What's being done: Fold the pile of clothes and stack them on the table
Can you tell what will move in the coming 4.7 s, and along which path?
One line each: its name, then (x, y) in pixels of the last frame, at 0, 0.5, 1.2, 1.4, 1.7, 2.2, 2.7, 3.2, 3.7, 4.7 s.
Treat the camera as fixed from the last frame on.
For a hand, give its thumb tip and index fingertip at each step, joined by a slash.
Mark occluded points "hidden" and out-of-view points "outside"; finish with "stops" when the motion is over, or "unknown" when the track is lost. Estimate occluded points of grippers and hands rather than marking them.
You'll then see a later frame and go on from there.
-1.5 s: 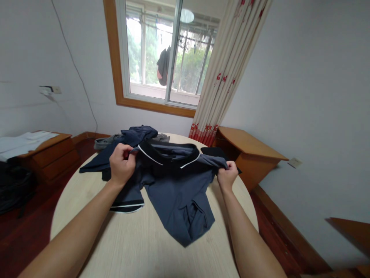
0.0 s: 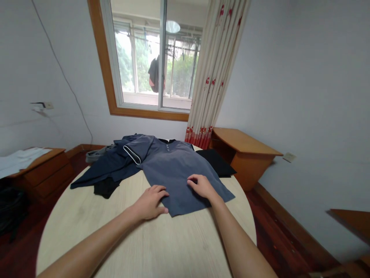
gray-blue polo shirt with black collar: (176, 175) (173, 173) (170, 180) (171, 180) (164, 180) (164, 176) (169, 189) (167, 193) (167, 207) (165, 206)
left hand: (167, 212)/(169, 196) (153, 178)/(156, 179) (150, 194)/(143, 197) unknown
right hand: (188, 181)/(186, 181) (189, 181)/(187, 181) (196, 190)/(199, 184) (195, 190)/(193, 181) (190, 199)/(185, 192) unknown

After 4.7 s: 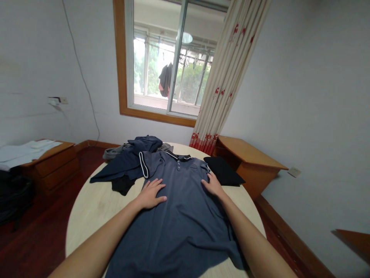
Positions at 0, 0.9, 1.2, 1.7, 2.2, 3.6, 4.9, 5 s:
gray-blue polo shirt with black collar: (176, 208) (179, 213) (181, 207) (184, 220) (190, 227) (190, 206) (185, 223) (184, 225)
left hand: (166, 198)/(165, 186) (165, 192)/(164, 183) (162, 185)/(161, 178) (164, 194)/(162, 186) (171, 216)/(168, 200) (150, 162)/(147, 160) (164, 194)/(163, 184) (158, 196)/(157, 186)
right hand: (203, 180)/(206, 174) (204, 199)/(202, 195) (206, 194)/(205, 185) (218, 208)/(217, 198) (225, 217)/(229, 213) (229, 172)/(231, 168) (196, 189)/(196, 182) (205, 191)/(205, 185)

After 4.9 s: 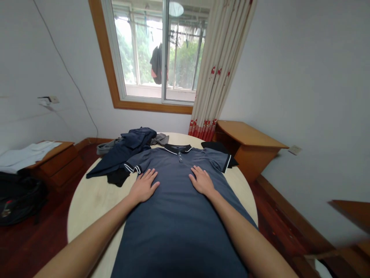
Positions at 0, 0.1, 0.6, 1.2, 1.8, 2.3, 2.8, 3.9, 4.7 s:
gray-blue polo shirt with black collar: (180, 207) (180, 208) (181, 210) (179, 213) (181, 206) (180, 204) (179, 210) (178, 213) (172, 198)
left hand: (159, 182)/(158, 173) (152, 185)/(152, 175) (166, 233)/(168, 210) (170, 192)/(168, 180) (177, 174)/(173, 166) (151, 165)/(151, 166) (132, 167)/(125, 165) (148, 170)/(148, 165) (144, 168)/(146, 167)
right hand: (190, 175)/(191, 169) (199, 176)/(200, 170) (204, 195)/(205, 184) (193, 185)/(196, 176) (179, 170)/(182, 163) (191, 170)/(191, 165) (191, 171)/(191, 167) (189, 170)/(189, 166) (147, 150)/(148, 149)

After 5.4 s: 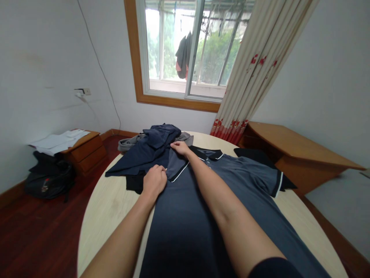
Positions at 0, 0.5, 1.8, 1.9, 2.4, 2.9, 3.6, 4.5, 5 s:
gray-blue polo shirt with black collar: (198, 215) (199, 216) (198, 223) (199, 222) (198, 223) (199, 224) (211, 232) (210, 230) (208, 235)
left hand: (163, 171)/(167, 174) (170, 174)/(168, 168) (167, 171)/(165, 172) (167, 172)/(165, 171) (169, 173)/(170, 165) (176, 180)/(174, 169) (184, 183)/(184, 174) (184, 183)/(184, 175) (185, 188)/(183, 175)
right hand: (170, 146)/(170, 146) (171, 145)/(170, 144) (169, 150)/(170, 145) (170, 150)/(170, 147) (171, 149)/(171, 147) (169, 159)/(169, 152) unknown

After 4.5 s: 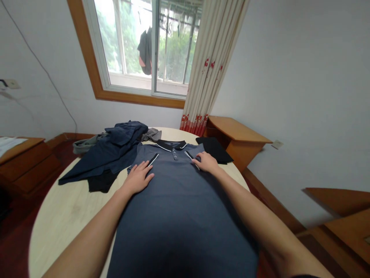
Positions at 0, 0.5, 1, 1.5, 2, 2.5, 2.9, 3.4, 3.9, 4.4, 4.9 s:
gray-blue polo shirt with black collar: (178, 207) (176, 211) (175, 225) (176, 223) (178, 219) (182, 207) (183, 207) (185, 206) (182, 208) (174, 217) (174, 217)
left hand: (153, 174)/(153, 167) (154, 178)/(152, 167) (162, 208)/(165, 196) outside (202, 188)/(198, 192) (206, 157)/(203, 152) (204, 159)/(202, 156) (206, 147)/(204, 146) (197, 156)/(195, 152) (149, 173)/(145, 164) (142, 174)/(136, 165)
right hand: (192, 160)/(196, 158) (195, 168)/(196, 166) (196, 175)/(197, 172) (195, 177)/(197, 173) (214, 180)/(210, 172) (216, 182)/(211, 176) (220, 182)/(214, 177) (225, 177)/(221, 175) (225, 178)/(221, 176) (205, 167)/(205, 159) (199, 172)/(201, 165)

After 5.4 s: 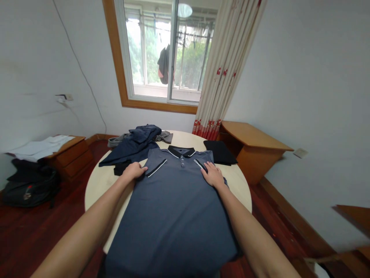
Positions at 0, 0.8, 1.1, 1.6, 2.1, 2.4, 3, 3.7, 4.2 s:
gray-blue polo shirt with black collar: (176, 207) (185, 205) (183, 202) (182, 198) (179, 191) (179, 193) (181, 196) (186, 198) (186, 199)
left hand: (147, 169)/(142, 172) (171, 166)/(169, 166) (167, 158)/(165, 154) (169, 157)/(165, 151) (168, 151)/(164, 146) (167, 152)/(165, 148) (147, 200)/(145, 187) (151, 275)/(160, 238) (151, 252)/(153, 256)
right hand: (202, 169)/(204, 164) (202, 169)/(204, 164) (202, 169)/(204, 164) (200, 165)/(202, 161) (196, 159)/(198, 155) (196, 158)/(199, 154) (175, 184)/(176, 176) (174, 181)/(174, 175) (168, 168)/(164, 158)

